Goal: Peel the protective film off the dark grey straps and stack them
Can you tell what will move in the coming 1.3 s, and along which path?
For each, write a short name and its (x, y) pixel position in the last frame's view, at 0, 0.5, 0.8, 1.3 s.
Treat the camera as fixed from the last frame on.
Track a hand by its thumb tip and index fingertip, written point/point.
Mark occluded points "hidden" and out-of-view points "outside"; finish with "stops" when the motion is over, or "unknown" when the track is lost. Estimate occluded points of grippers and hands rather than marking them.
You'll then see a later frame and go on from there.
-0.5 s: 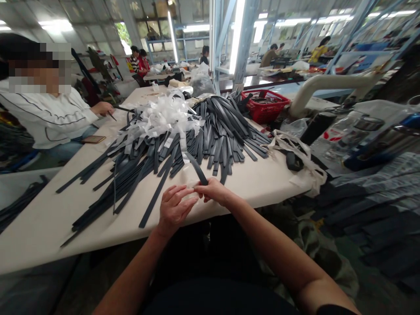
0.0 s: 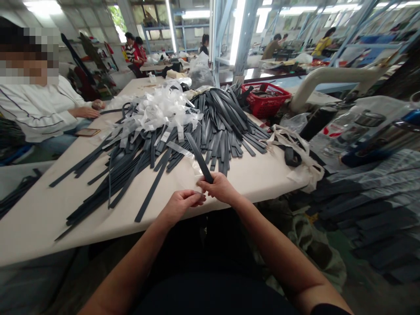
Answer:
dark grey strap: (201, 161) (231, 165) (215, 206) (214, 205)
left hand: (201, 195)/(203, 198) (194, 180)/(194, 182) (187, 171)/(190, 170) (189, 169)/(193, 169)
right hand: (197, 184)/(200, 186) (229, 184)/(222, 190) (225, 220)/(229, 232) (223, 220)/(227, 231)

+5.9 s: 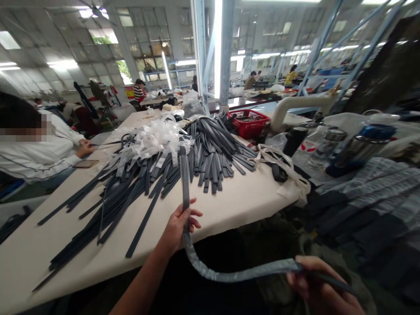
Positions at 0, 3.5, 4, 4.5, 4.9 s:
dark grey strap: (220, 277) (346, 201) (340, 196) hidden hidden
clear plastic film sleeve: (210, 274) (361, 195) (354, 188) hidden hidden
left hand: (192, 207)/(194, 200) (296, 230)/(303, 202) unknown

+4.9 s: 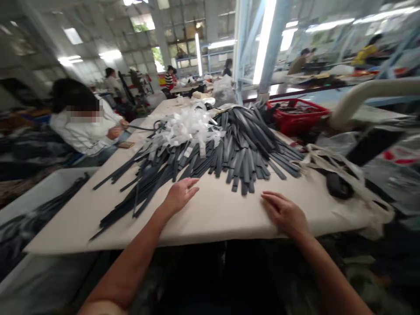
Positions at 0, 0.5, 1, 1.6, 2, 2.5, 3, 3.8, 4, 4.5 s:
clear plastic film sleeve: hidden hidden hidden hidden (185, 143) (196, 166) (210, 173) (216, 172) stops
left hand: (197, 189)/(197, 181) (108, 203)/(96, 201) (90, 205)/(89, 205) (183, 153)/(181, 154) (186, 149)/(183, 152) (203, 186)/(202, 190) (226, 216)/(230, 219) (228, 219)/(227, 225) (228, 221)/(228, 228) (223, 222)/(227, 227)
right hand: (266, 202)/(259, 198) (262, 202)/(257, 198) (263, 204)/(259, 200) (264, 203)/(261, 199) (263, 204)/(261, 198) (240, 202)/(234, 205) (218, 196)/(219, 202) (219, 206)/(219, 210) (229, 187)/(229, 190) (247, 170)/(251, 169)

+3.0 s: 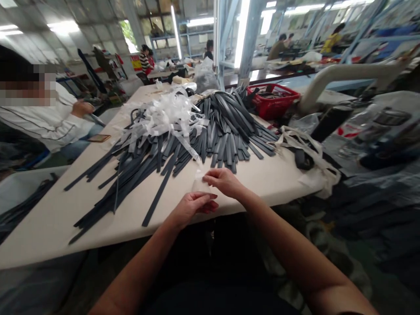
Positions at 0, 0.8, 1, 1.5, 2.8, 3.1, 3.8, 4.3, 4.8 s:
clear plastic film sleeve: (195, 157) (201, 155) (200, 156) (200, 154) (202, 154) (209, 162) (197, 162) (194, 159) (197, 169)
dark grey strap: hidden hidden hidden (238, 144) (233, 176) (232, 188) (226, 212) (227, 223) (230, 223)
dark grey strap: hidden hidden hidden hidden hidden (240, 180) (236, 201) (240, 219) (249, 231)
left hand: (212, 194)/(216, 197) (214, 197)/(214, 202) (214, 198)/(215, 205) (209, 199)/(214, 204) (230, 180)/(232, 182) (238, 209)/(241, 210) (204, 186)/(206, 188) (215, 204)/(218, 206) (240, 236)/(246, 240)
right hand: (204, 178)/(205, 183) (206, 187)/(206, 190) (214, 169)/(215, 172) (231, 153)/(234, 152) unknown

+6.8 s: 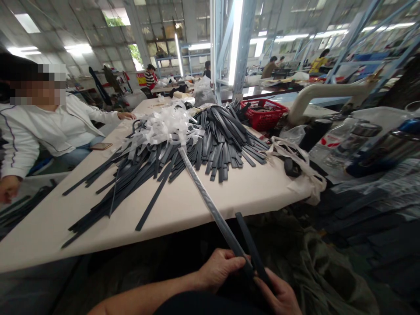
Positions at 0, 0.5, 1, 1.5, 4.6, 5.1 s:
clear plastic film sleeve: (204, 193) (202, 187) (203, 191) (207, 241) hidden hidden
dark grey strap: (217, 215) (212, 206) (211, 205) (212, 254) hidden hidden
dark grey strap: (251, 248) (305, 237) (282, 265) (295, 255) (364, 227) (304, 230)
left hand: (249, 261)/(253, 261) (228, 225)/(233, 228) (230, 231)/(238, 235) (193, 177)/(196, 174) (211, 187)/(213, 185) (190, 151)/(186, 151)
right hand: (256, 281)/(251, 277) (257, 252)/(254, 238) (245, 248)/(238, 244) (273, 281)/(264, 283) (336, 224)/(314, 221) unknown

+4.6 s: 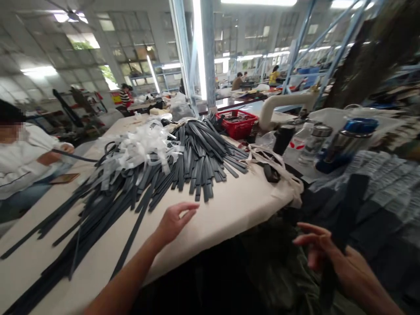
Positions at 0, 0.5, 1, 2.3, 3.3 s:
dark grey strap: (344, 229) (294, 241) (258, 249) (182, 198) (202, 250)
clear plastic film sleeve: hidden (163, 159) (158, 174) (158, 208) (156, 199)
left hand: (194, 210)/(198, 207) (170, 170)/(166, 171) (160, 189)/(159, 192) (170, 252)/(180, 246) (174, 221)/(178, 224)

